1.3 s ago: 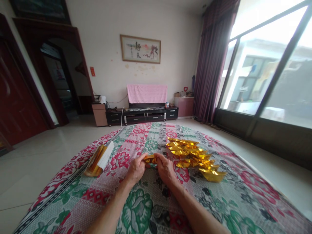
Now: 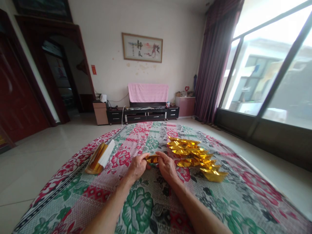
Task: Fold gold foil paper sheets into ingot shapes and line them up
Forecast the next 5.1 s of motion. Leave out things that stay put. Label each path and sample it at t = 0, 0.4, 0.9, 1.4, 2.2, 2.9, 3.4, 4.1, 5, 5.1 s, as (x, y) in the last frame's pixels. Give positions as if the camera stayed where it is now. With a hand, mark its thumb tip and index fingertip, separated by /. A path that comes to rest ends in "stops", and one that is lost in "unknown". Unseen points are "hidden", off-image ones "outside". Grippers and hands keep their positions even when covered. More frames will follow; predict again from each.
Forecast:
gold foil paper ingot: (152, 159) (151, 159) (151, 160) (152, 160) (152, 160) (152, 160) (151, 159) (151, 161) (149, 165) (147, 164)
left hand: (145, 161)/(150, 153) (144, 160)/(148, 153) (144, 160)/(149, 153) (145, 160)/(149, 153) (144, 161)/(149, 154) (145, 160)/(150, 155) (144, 157)/(148, 154) (144, 157)/(145, 165) (145, 157)/(144, 160) (144, 156)/(143, 158)
right hand: (160, 156)/(155, 153) (159, 156)/(154, 155) (159, 156)/(154, 155) (159, 156)/(155, 155) (160, 156)/(155, 155) (160, 157)/(155, 156) (160, 154)/(156, 156) (160, 153)/(158, 162) (158, 154)/(157, 159) (158, 156)/(157, 158)

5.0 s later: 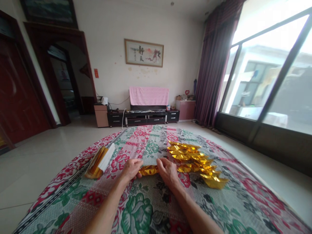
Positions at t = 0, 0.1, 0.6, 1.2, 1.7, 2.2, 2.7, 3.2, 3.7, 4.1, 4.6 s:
gold foil paper ingot: (149, 170) (148, 169) (150, 165) (153, 163) (158, 163) (170, 163) (176, 161) (172, 157) (178, 162) (188, 173) (191, 169)
gold foil paper ingot: (185, 168) (185, 168) (185, 168) (185, 168) (185, 168) (185, 168) (185, 168) (184, 169) (184, 164) (183, 163) (182, 162)
left hand: (144, 161)/(144, 164) (144, 161)/(143, 162) (143, 158)/(144, 159) (142, 163)/(148, 160) (143, 163)/(147, 164) (154, 162)/(158, 162) (159, 161)/(164, 161) (158, 160)/(161, 160) (160, 164)/(163, 164) (168, 170)/(174, 173) (174, 170)/(180, 170)
right hand: (158, 159)/(157, 164) (157, 160)/(157, 162) (159, 161)/(157, 162) (161, 160)/(158, 161) (167, 157)/(163, 154) (176, 152)/(171, 151) (193, 164)/(189, 163) (190, 162)/(189, 166) (191, 160)/(189, 161) (190, 158)/(188, 159) (189, 157)/(187, 158)

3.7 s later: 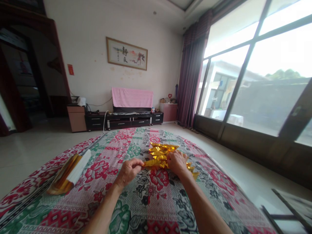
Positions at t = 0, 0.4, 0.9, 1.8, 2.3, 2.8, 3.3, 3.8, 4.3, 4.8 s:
gold foil paper ingot: (152, 163) (161, 172) (165, 167) (167, 166) (165, 166) (166, 167) (166, 167) (169, 168) stops
left hand: (140, 167)/(144, 166) (148, 172)/(154, 173) (154, 170)/(160, 170) (158, 169)/(162, 165) (155, 169)/(159, 163) (153, 168)/(157, 163) (152, 168)/(157, 166) (152, 163)/(157, 158) (156, 164)/(160, 165) (156, 164)/(160, 163)

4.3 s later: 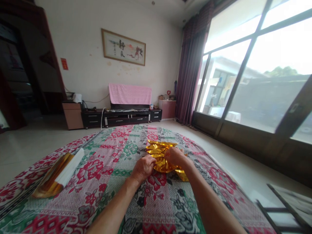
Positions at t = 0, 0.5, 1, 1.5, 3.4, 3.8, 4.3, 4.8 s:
gold foil paper ingot: (164, 168) (164, 168) (164, 168) (169, 178) (167, 168) (167, 167) (166, 167) hidden
left hand: (154, 162)/(157, 164) (153, 162)/(157, 162) (151, 162)/(155, 157) (164, 181)/(159, 177) (155, 169)/(160, 170) (156, 169)/(161, 170) (155, 169)/(161, 161) (138, 166)/(142, 161)
right hand: (169, 156)/(167, 159) (169, 157)/(166, 158) (169, 156)/(166, 157) (169, 160)/(166, 158) (167, 155)/(167, 155) (168, 154)/(168, 156) (168, 152)/(167, 155) (145, 156)/(144, 158)

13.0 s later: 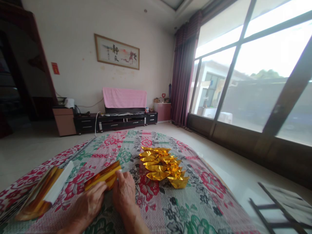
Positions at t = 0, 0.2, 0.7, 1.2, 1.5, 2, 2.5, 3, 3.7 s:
flat gold foil sheet: (103, 177) (104, 176) (110, 171) (110, 171) (111, 171) (110, 172) (110, 173) (108, 170) (108, 170)
left hand: (102, 191)/(107, 187) (101, 187)/(108, 187) (102, 180)/(106, 180) (101, 180)/(106, 180) (101, 180)/(106, 180) (101, 180)/(105, 179) (100, 181)/(105, 179) stops

